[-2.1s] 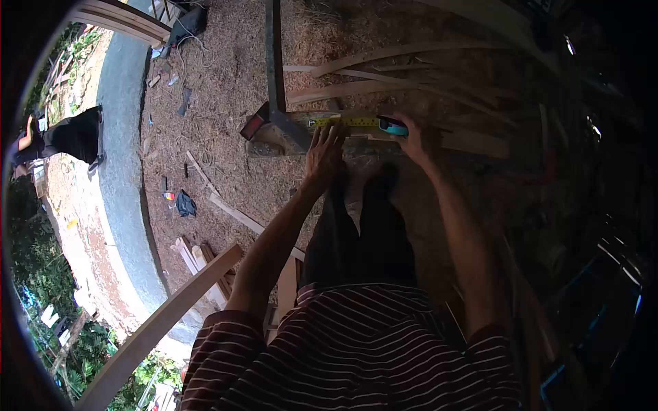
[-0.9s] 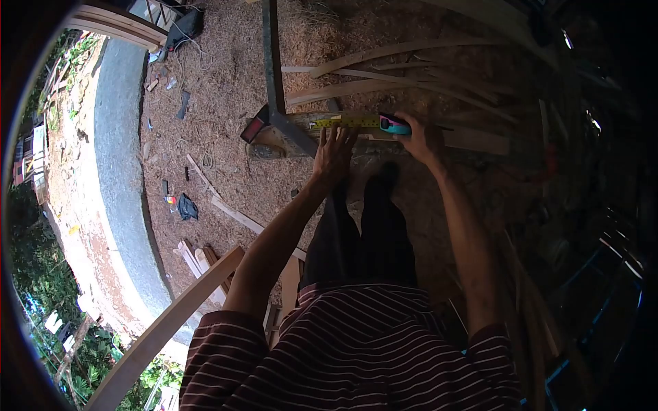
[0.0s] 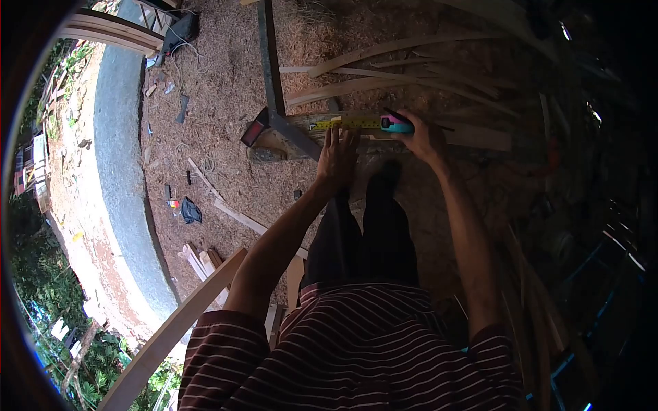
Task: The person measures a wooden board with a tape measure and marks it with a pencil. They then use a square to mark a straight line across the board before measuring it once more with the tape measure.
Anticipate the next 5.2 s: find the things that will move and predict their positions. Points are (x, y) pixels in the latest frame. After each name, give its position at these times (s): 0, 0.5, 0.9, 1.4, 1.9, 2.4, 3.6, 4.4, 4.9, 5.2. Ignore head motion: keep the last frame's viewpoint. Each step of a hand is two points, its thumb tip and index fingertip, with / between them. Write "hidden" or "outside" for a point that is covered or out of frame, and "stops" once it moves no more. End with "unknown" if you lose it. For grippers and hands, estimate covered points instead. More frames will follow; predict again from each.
dark pencil: (396, 115) (394, 115) (400, 113) (409, 111) (412, 114) stops
right hand: (394, 135)/(401, 111) (393, 136)/(399, 110) (387, 127)/(402, 110) (397, 116)/(405, 112) (395, 126)/(406, 113) (394, 128)/(404, 110) (393, 128)/(405, 110) (400, 120)/(409, 110) (395, 132)/(411, 110) (394, 133)/(410, 106)

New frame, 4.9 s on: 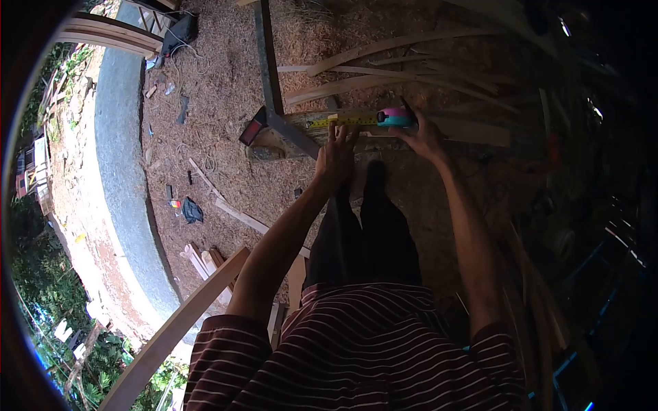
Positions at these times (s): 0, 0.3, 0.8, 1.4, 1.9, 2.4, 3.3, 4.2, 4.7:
dark pencil: (410, 112) (409, 112) (410, 113) (420, 115) (416, 141) (385, 148) stops
right hand: (391, 128)/(407, 107) (390, 129)/(406, 102) (391, 129)/(405, 105) (400, 126)/(418, 103) (431, 125)/(413, 131) (367, 140)/(370, 140) (367, 134)/(370, 133) stops

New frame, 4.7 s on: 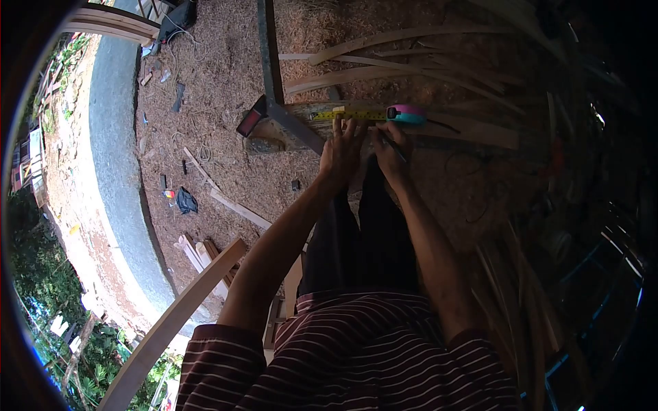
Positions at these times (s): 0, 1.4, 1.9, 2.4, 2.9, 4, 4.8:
pink and teal tape measure: (405, 114) (406, 114) (403, 114) (399, 117) (392, 120) (395, 122) (493, 189)
dark pencil: (393, 146) (392, 145) (418, 131) (413, 120) (412, 108) (409, 126) (496, 204)
left hand: (352, 148)/(364, 120) (355, 148)/(366, 120) (354, 148)/(364, 119) (323, 107)/(314, 98) (322, 109)/(311, 103) (378, 108)/(378, 107) (492, 194)/(489, 177)
right hand: (374, 129)/(378, 129) (374, 130)/(378, 128) (399, 119)/(409, 97) (405, 121)/(409, 106) (391, 118)/(413, 106) (398, 133)/(410, 108) (486, 213)/(501, 188)

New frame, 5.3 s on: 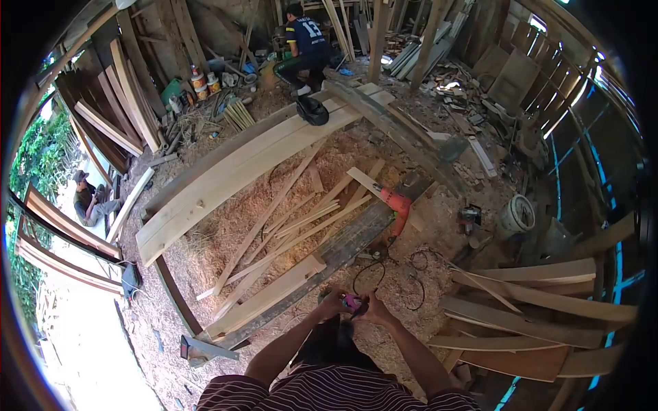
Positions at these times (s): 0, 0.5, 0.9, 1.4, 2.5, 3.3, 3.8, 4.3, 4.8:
pink and teal tape measure: (354, 303) (351, 246) (347, 246) (348, 237) hidden hidden hidden hidden hidden
dark pencil: (363, 305) (356, 253) (353, 234) (366, 238) (253, 352) (183, 343) (189, 340) (194, 345) (188, 358)
left hand: (353, 311)/(348, 292) (353, 258)/(346, 243) (346, 259)/(342, 249) (346, 251)/(339, 242) (276, 397)/(270, 394) (195, 376)/(191, 373) (184, 360)/(175, 351) (184, 357)/(179, 347) (183, 365)/(184, 365)
right hand: (352, 320)/(363, 296) (352, 259)/(359, 240) (354, 251)/(350, 231) (366, 237)/(368, 230) (247, 355)/(241, 348) (186, 347)/(187, 342) (194, 344)/(180, 332) (201, 350)/(188, 337) (192, 361)/(183, 352)

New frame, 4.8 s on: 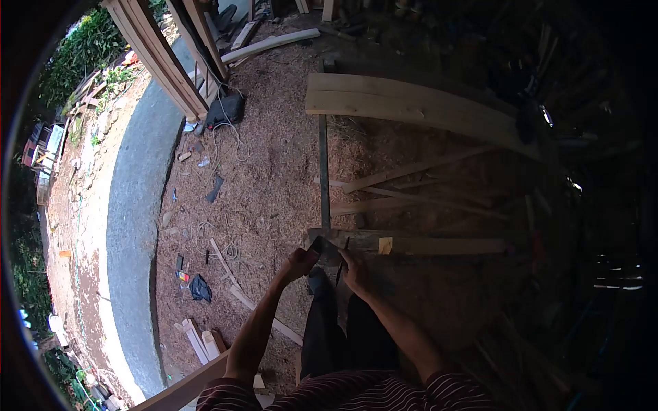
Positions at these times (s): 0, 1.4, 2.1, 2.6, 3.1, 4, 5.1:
dark pencil: (342, 259) (417, 284) (407, 280) (409, 281) (408, 281) (416, 285) (412, 280)
metal try square: (330, 252) (399, 254) (392, 260) (391, 263) (387, 262) (398, 262) (393, 262)
left hand: (317, 261)/(308, 259) (395, 257)/(403, 246) (402, 237)/(404, 228) (393, 234)/(399, 225) (386, 230)/(391, 223) (399, 231)/(404, 226) (399, 244)/(402, 223)
right hand: (346, 265)/(341, 249) (419, 282)/(425, 271) (404, 273)/(403, 271) (405, 275)/(404, 273) (402, 274)/(401, 271) (409, 274)/(409, 271) (407, 272)/(406, 270)

